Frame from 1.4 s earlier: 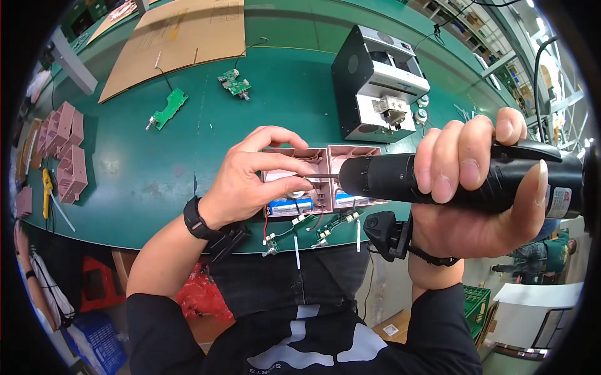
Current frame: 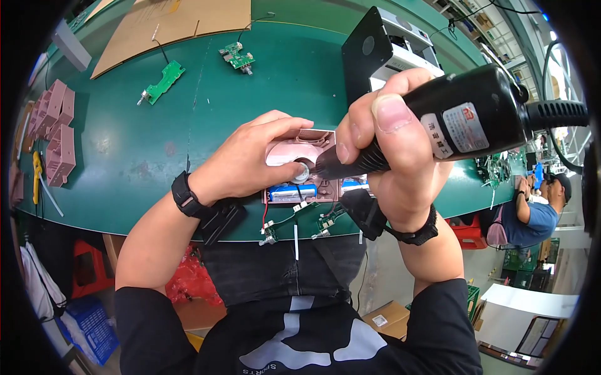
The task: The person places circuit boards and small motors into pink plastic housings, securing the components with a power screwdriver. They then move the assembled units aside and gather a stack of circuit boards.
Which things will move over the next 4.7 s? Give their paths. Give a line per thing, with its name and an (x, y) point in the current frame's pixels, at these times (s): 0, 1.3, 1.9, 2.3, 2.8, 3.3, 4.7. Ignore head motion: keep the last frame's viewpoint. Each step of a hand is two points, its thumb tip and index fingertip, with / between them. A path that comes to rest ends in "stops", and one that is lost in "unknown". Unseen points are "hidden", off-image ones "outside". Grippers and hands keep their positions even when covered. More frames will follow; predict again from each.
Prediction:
black power screwdriver: (423, 127) (443, 163) (338, 170) (377, 134) (496, 91) (504, 158) (506, 93)
pink housing with motor and board: (300, 169) (301, 171) (287, 172) (294, 169) (300, 162) (292, 160) (299, 157)
left hand: (295, 167)/(310, 127) (294, 132)/(294, 132) (294, 138)/(294, 138) (303, 133)/(302, 132) (294, 129)/(289, 128) (285, 126)/(281, 125) (288, 125)/(285, 124)
right hand: (374, 102)/(376, 88) (568, 144)/(516, 83) (315, 166)/(328, 113) (322, 105)/(327, 83) (519, 59)/(504, 56) (542, 135)/(520, 111) (521, 60)/(510, 64)

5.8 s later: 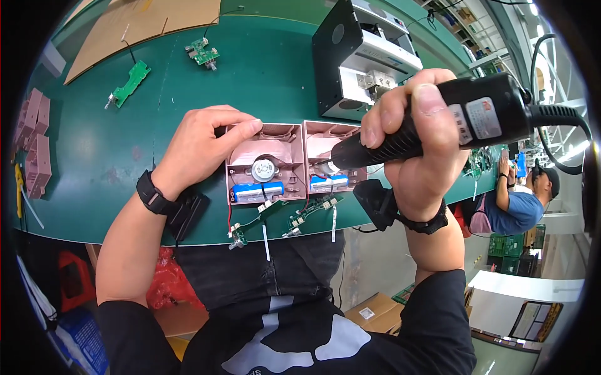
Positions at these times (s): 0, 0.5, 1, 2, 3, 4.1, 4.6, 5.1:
black power screwdriver: (427, 127) (480, 124) (447, 142) (406, 137) stops
pink housing with motor and board: (265, 163) (265, 164) (262, 152) outside outside stops
pink housing with motor and board: (332, 157) (332, 157) (331, 155) outside (456, 18) stops
pink housing with blue battery: (38, 166) (38, 166) (38, 166) (38, 166) (38, 166) (184, 170) (238, 169) (238, 169)
pink housing with blue battery: (36, 112) (36, 112) (36, 112) (36, 112) (36, 112) (36, 112) (36, 112) (27, 139)
left hand: (253, 126)/(251, 125) (265, 121)/(254, 108) (313, 181)/(287, 192) outside (297, 1)/(276, 2) (234, 218)/(222, 205) unknown
right hand: (429, 87)/(410, 90) (482, 75)/(463, 74) (459, 108)/(452, 114) (433, 173)/(434, 176) (423, 197)/(421, 204) (425, 190)/(421, 191) (427, 196)/(423, 197) (427, 197)/(423, 198)

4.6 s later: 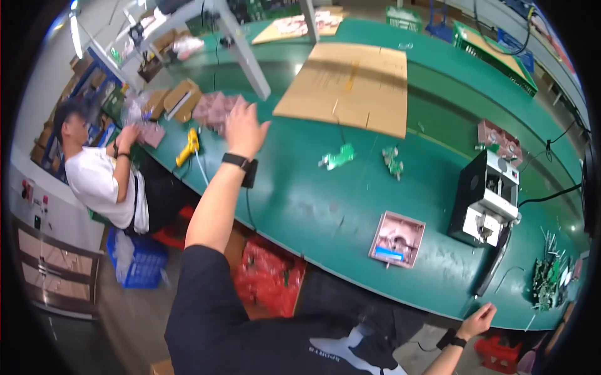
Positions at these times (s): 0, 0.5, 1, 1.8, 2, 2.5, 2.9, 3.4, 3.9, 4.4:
pink housing with blue battery: (397, 240) (397, 240) (397, 240) (404, 246) (414, 251) (438, 267) stops
pink housing with blue battery: (235, 112) (241, 138) (321, 203) (363, 235) (373, 240) (405, 254) stops
green circuit board: (339, 157) (339, 157) (339, 157) (339, 157) (339, 157) (339, 157) (365, 214) (408, 319) (419, 341) (420, 333)
left hand: (276, 129)/(267, 115) (242, 138)/(237, 136) (323, 227)/(317, 221) (347, 246)/(339, 225) (358, 253)/(350, 234) (343, 174)/(337, 159) (347, 230)/(347, 212) (368, 312)/(377, 284) (386, 269)/(420, 235) (383, 267)/(423, 240)
right hand: (490, 315)/(488, 316) (490, 316)/(488, 317) (467, 305)/(469, 303) (414, 267)/(424, 255) (415, 276)/(430, 261) (443, 307)/(454, 299) (411, 309)/(427, 292) (412, 315)/(415, 297) (432, 326)/(417, 323) (431, 315)/(416, 314)

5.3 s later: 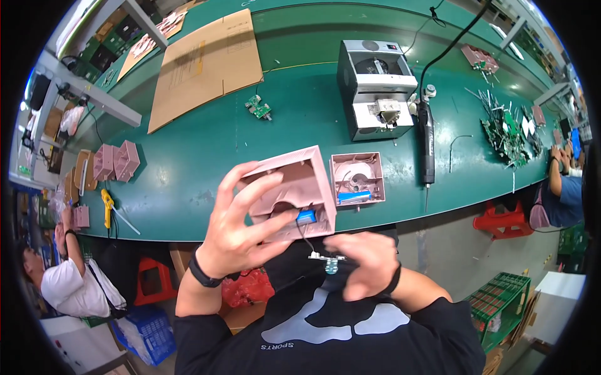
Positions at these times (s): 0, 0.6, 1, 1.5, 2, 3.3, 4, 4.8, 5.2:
pink housing with blue battery: (358, 179) (358, 179) (358, 179) (358, 179) (358, 179) (362, 172) (371, 172) (382, 180) (387, 186)
pink housing with blue battery: (289, 195) (290, 202) (301, 182) (299, 180) (305, 165) stops
green circuit board: (329, 260) (314, 251) (309, 223) (311, 218) stops
green circuit board: (258, 107) (258, 107) (258, 107) (258, 107) (255, 106) (341, 291) (357, 247) (356, 253) (355, 240)
left hand: (281, 236)/(290, 216) (280, 237)/(292, 215) (293, 213)/(302, 195) (291, 206)/(299, 185) (256, 118)/(254, 99) (350, 196)/(379, 147) (354, 200)/(379, 168) (359, 214)/(382, 194) (362, 219)/(385, 202)
right hand: (341, 265)/(336, 237) (312, 236)/(307, 225) (320, 225)/(327, 225) (332, 242)/(339, 240) (333, 261)/(338, 257) (356, 282)/(360, 272) (372, 247)/(374, 240) (375, 250)/(379, 240) (421, 203)/(432, 181)

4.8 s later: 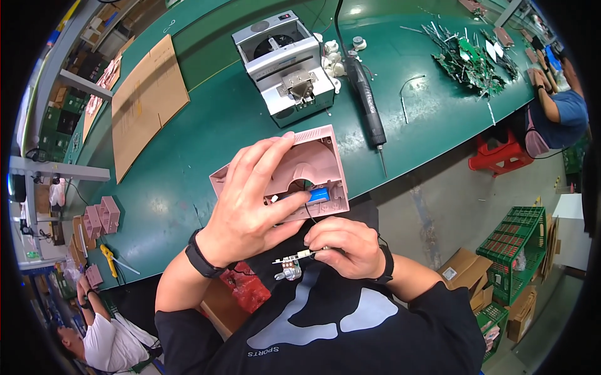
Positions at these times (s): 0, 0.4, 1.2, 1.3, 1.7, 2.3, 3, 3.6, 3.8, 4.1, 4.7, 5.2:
pink housing with blue battery: (305, 175) (305, 183) (304, 158) (300, 159) (289, 155) (283, 175) stops
green circuit board: (296, 260) (301, 242) (309, 215) (310, 212) (300, 217) stops
small motor with white mount: hidden hidden hidden hidden hidden (333, 66) (370, 28) (262, 240) (272, 247) (277, 255) (285, 250) (289, 200)
small motor with white mount: hidden hidden hidden hidden hidden hidden (385, 48) (294, 239) (297, 263) (282, 277) (301, 268) (287, 273)
left hand: (290, 218)/(302, 194) (286, 226)/(300, 205) (293, 192)/(300, 175) (293, 191)/(298, 175) (284, 186)/(286, 169) (310, 267)/(306, 235) (283, 268)/(275, 248) (291, 203)/(321, 198) (286, 226)/(315, 230) (281, 247)/(307, 243) (296, 236)/(317, 228) (290, 270)/(302, 262)
right hand: (313, 253)/(314, 242) (364, 185)/(373, 155) (316, 200)/(319, 203) (316, 200)/(321, 202) (349, 102)/(350, 94) (341, 95)/(332, 68) (373, 30)/(367, 18) (298, 221)/(279, 185) (301, 250)/(287, 219) (297, 265)/(280, 237) (324, 238)/(303, 229) (321, 190)/(317, 171)

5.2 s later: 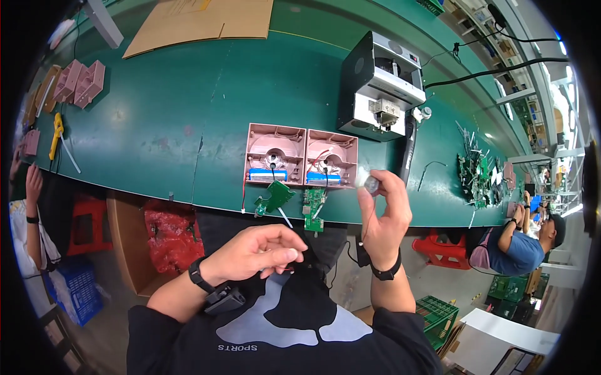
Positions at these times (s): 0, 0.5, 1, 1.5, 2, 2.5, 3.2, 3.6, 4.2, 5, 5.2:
black power screwdriver: (407, 152) (407, 152) (407, 152) (407, 152) (407, 152) (407, 152) (407, 152) (407, 152) (406, 152) (466, 141) (477, 106)
small motor with white mount: (369, 183) (330, 164) stops
small motor with white mount: (285, 253) (262, 252) (261, 251) (284, 253) (283, 243) (280, 242) (276, 166) (277, 166) (277, 150) stops
left hand: (292, 252)/(302, 248) (286, 258)/(296, 248) (287, 259)/(297, 249) (293, 232)/(308, 230) (288, 250)/(304, 210) (280, 246)/(291, 209) (268, 223)/(272, 191) (264, 221)/(272, 191) (266, 132)/(272, 94) (262, 153)/(270, 112) (267, 150)/(264, 108)
right hand: (364, 190)/(376, 173) (337, 175)/(335, 158) (342, 176)/(335, 164) (343, 200)/(339, 182) (297, 254)/(292, 230) (290, 251)/(292, 229) (284, 175)/(282, 157) (290, 174)/(281, 161) (403, 152)/(422, 142) (467, 120)/(470, 114) (476, 79)/(475, 76)

